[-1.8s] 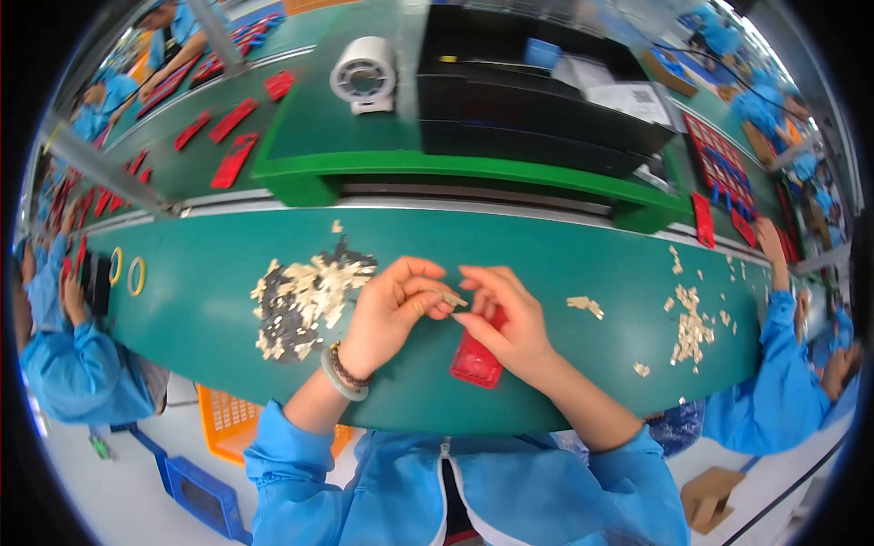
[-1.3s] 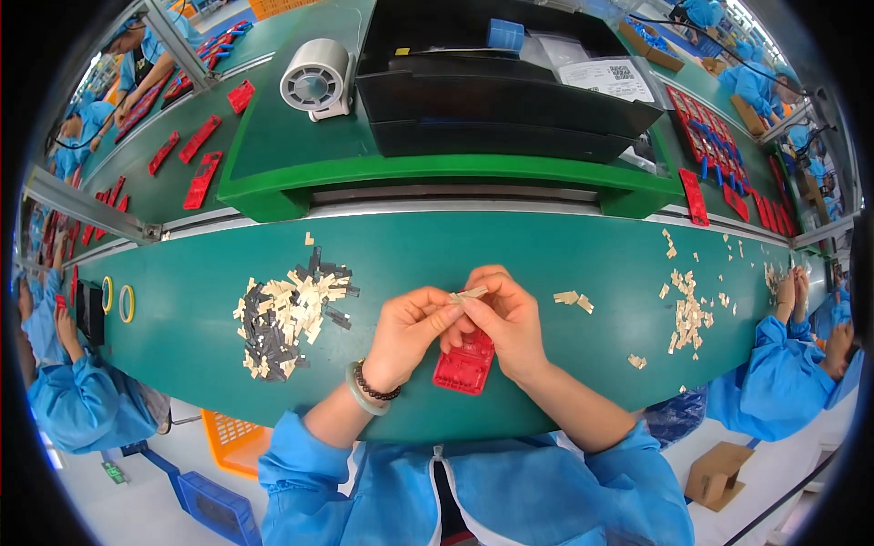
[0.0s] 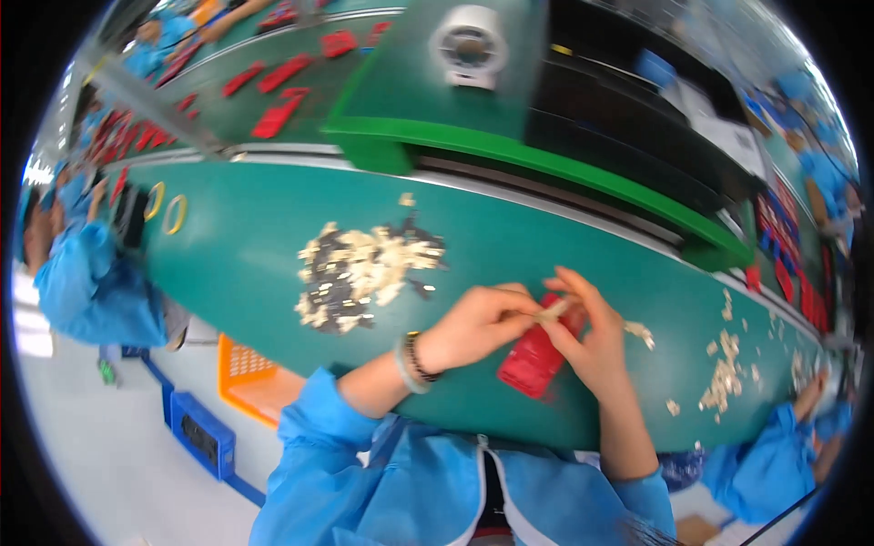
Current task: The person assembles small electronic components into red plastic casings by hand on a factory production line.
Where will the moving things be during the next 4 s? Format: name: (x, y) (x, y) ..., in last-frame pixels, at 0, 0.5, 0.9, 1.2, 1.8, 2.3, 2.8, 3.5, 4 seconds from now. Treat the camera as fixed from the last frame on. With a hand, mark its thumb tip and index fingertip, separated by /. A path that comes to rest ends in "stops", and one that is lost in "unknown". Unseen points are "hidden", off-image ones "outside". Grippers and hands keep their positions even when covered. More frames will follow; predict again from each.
red plastic casing: (539, 351) (539, 351) (539, 351) (539, 351) (551, 347) (547, 347) (553, 359) (561, 356) (566, 356)
small black adhesive strip with tan backing: (552, 313) (543, 318) (560, 367) (552, 356) (607, 341) (591, 302) (552, 321) (555, 311) hidden
left hand: (531, 322)/(541, 320) (537, 329)/(543, 325) (538, 370)/(556, 356) (535, 367)/(550, 353) (536, 340)/(556, 334) (526, 363)/(550, 336) (550, 388)/(545, 354) (558, 381)/(551, 350) (565, 368)/(565, 340)
right hand: (547, 317)/(554, 293) (555, 322)/(554, 314) (610, 330)/(621, 319) (551, 368)/(565, 357) (585, 370)/(598, 365) (598, 305)/(601, 307) (561, 317)/(560, 321) (563, 308)/(565, 311) (583, 328)/(583, 320)

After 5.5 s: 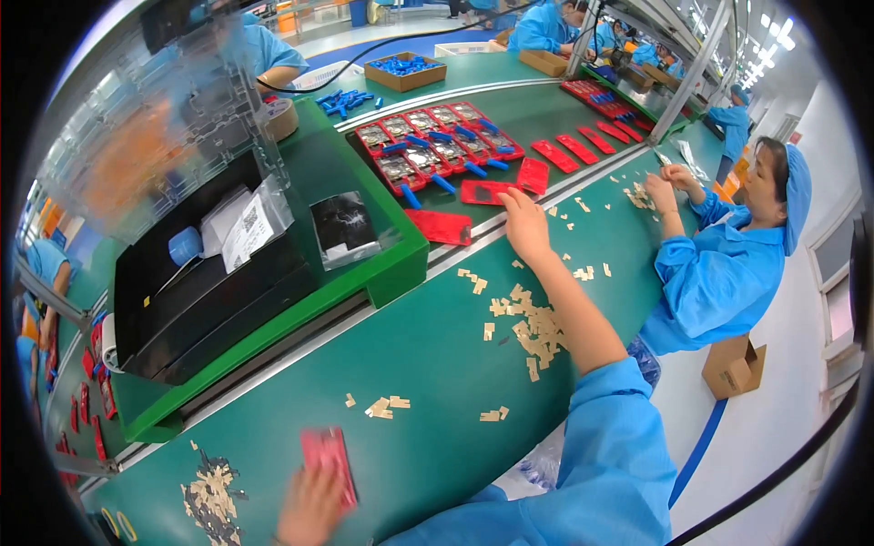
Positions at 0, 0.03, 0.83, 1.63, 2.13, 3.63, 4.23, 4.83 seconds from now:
red plastic casing: (329, 465) (317, 440) hidden hidden hidden hidden hidden hidden
red plastic casing with black patch: (488, 192) (490, 193) (382, 420) (329, 486) (339, 490) (306, 485) (310, 490) (333, 482)
small black adhesive strip with tan backing: hidden hidden hidden hidden hidden (342, 510) (358, 490) (318, 452)
left hand: (340, 499)/(331, 462) (327, 482)/(323, 447) (214, 471)/(202, 465) (211, 467)/(203, 463) (224, 481)/(214, 478) (345, 527)/(336, 520) (319, 497)/(310, 492) (345, 494)/(322, 472)
right hand: (509, 215)/(503, 199) (511, 211)/(506, 195) (405, 473)/(391, 471) (347, 511)/(328, 506) (313, 477)/(301, 476) (362, 438)/(356, 433) (364, 490)/(361, 479) (318, 446)/(324, 446)

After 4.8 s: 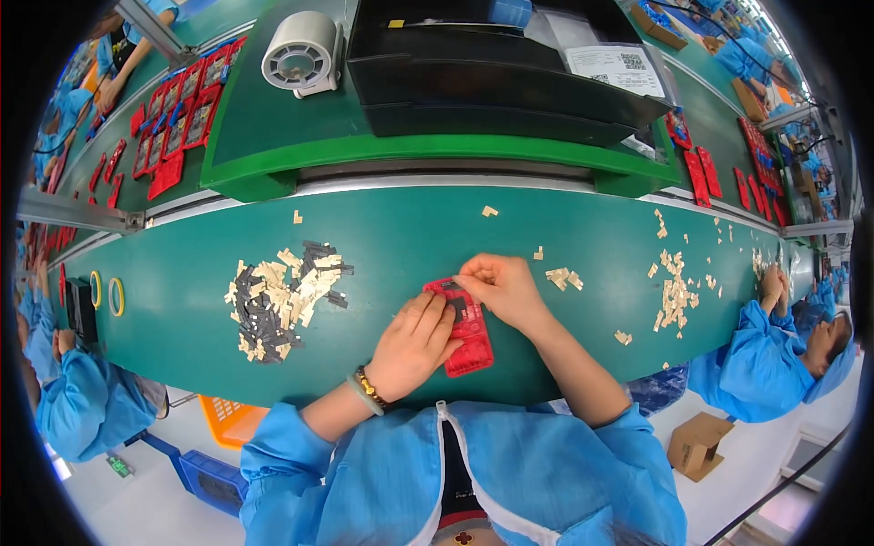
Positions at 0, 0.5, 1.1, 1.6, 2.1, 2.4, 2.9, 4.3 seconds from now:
red plastic casing: hidden hidden hidden hidden (678, 177) (667, 172) (706, 190) (448, 312)
left hand: (455, 342)/(452, 309) (454, 340)/(451, 310) (452, 339)/(450, 310) (462, 331)/(460, 289) (458, 326)/(455, 281) (458, 383)/(467, 337) (315, 251)/(311, 235) (457, 323)/(457, 316)
right hand: (456, 279)/(460, 282) (456, 279)/(460, 281) (456, 283)/(461, 281) (492, 295)/(494, 282) (696, 205)/(697, 189) (693, 192)/(694, 171) (695, 227)/(704, 220) (467, 315)/(462, 302)

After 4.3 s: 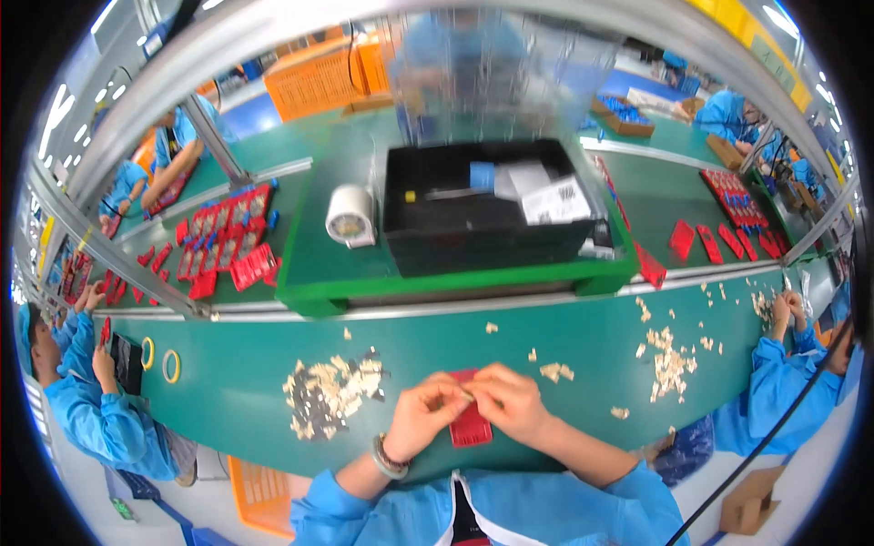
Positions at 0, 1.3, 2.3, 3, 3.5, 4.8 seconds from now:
red plastic casing with black patch: (710, 244) (710, 244) (710, 244) (710, 244) (710, 244) (683, 249)
small black adhesive strip with tan backing: (467, 394) (479, 412) (464, 378) (463, 378) (466, 377) hidden
left hand: (465, 404)/(466, 400) (470, 424)/(474, 412) (463, 420)/(460, 395) (462, 418)/(462, 396) (462, 414)/(465, 392) (385, 334)/(394, 310)
right hand: (472, 397)/(467, 386) (479, 422)/(492, 408) (473, 378)/(476, 381) (471, 377)/(475, 380) (473, 387)/(475, 372) (687, 268)/(687, 259)

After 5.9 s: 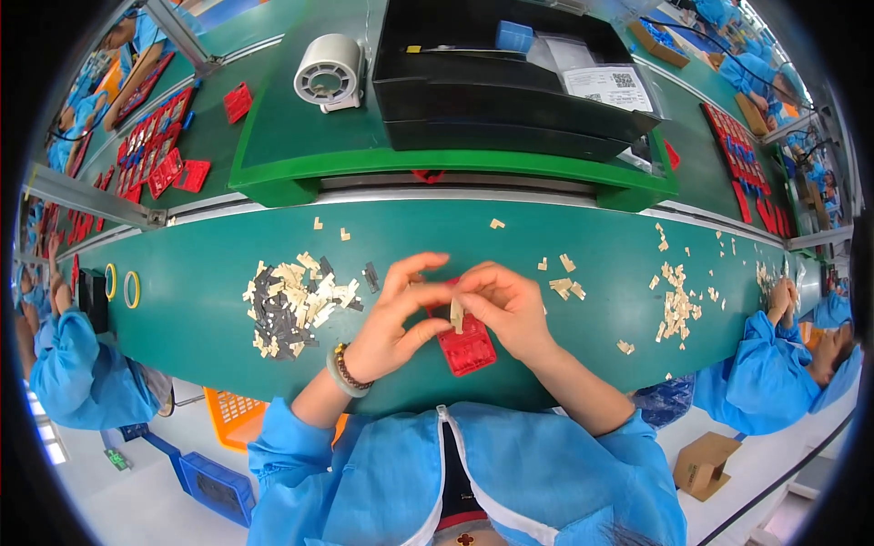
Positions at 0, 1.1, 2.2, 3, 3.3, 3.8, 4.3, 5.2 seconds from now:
red plastic casing with black patch: (463, 334) (463, 334) (463, 334) (460, 328) (460, 325) (478, 322) (492, 324) (429, 180)
small black adhesive strip with tan backing: (456, 313) (476, 342) (436, 281) (445, 293) (444, 292) hidden hidden hidden
left hand: (449, 328)/(455, 297) (460, 353)/(471, 338) (418, 302)/(425, 278) (452, 342)/(452, 314) (451, 340)/(453, 309) (457, 323)/(458, 288) (430, 314)/(429, 275) (375, 290)/(373, 270)
right hand: (460, 303)/(453, 292) (484, 342)/(495, 329) (444, 303)/(449, 291) (456, 287)/(460, 289) (453, 292)/(459, 286) (481, 332)/(483, 313) (468, 369)/(464, 360) (734, 230)/(743, 218)

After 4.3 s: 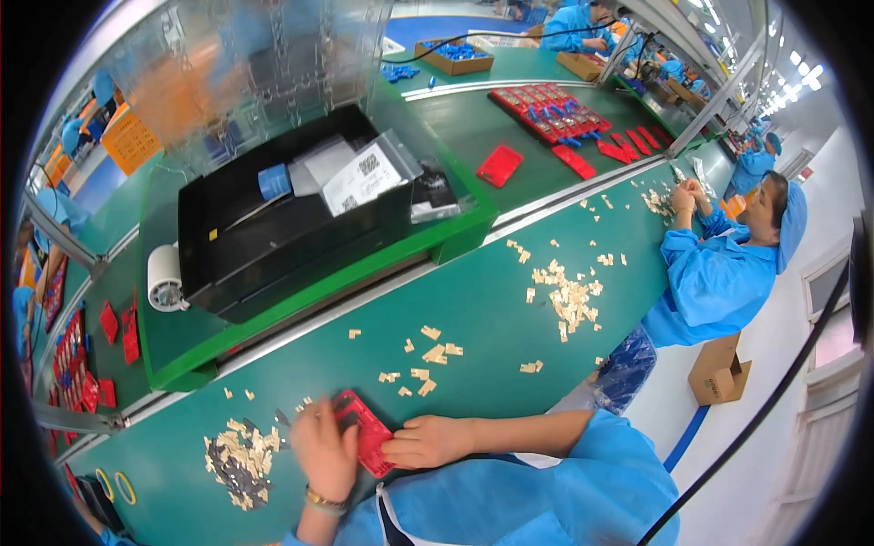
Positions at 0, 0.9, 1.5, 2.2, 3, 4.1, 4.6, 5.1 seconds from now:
red plastic casing with black patch: (365, 431) (251, 357) stops
red plastic casing: (574, 161) (594, 158) (401, 417) (381, 432) (381, 432) (381, 425) (388, 422) (393, 421)
small black adhesive strip with tan backing: hidden hidden hidden hidden (354, 413) (408, 392) (365, 390) (367, 391)
left hand: (345, 428)/(325, 400) (295, 427)/(284, 413) (304, 424)/(297, 425) (321, 438)/(321, 434) (356, 419)/(361, 415) (356, 430)/(354, 414) (382, 433)/(372, 415) (394, 434)/(377, 412)
right hand: (399, 458)/(391, 453) (608, 182)/(611, 165) (439, 448)/(427, 440) (333, 420)/(318, 417) (371, 407)/(357, 403) (422, 412)/(419, 404) (371, 382)/(374, 384) (372, 385)/(376, 385)

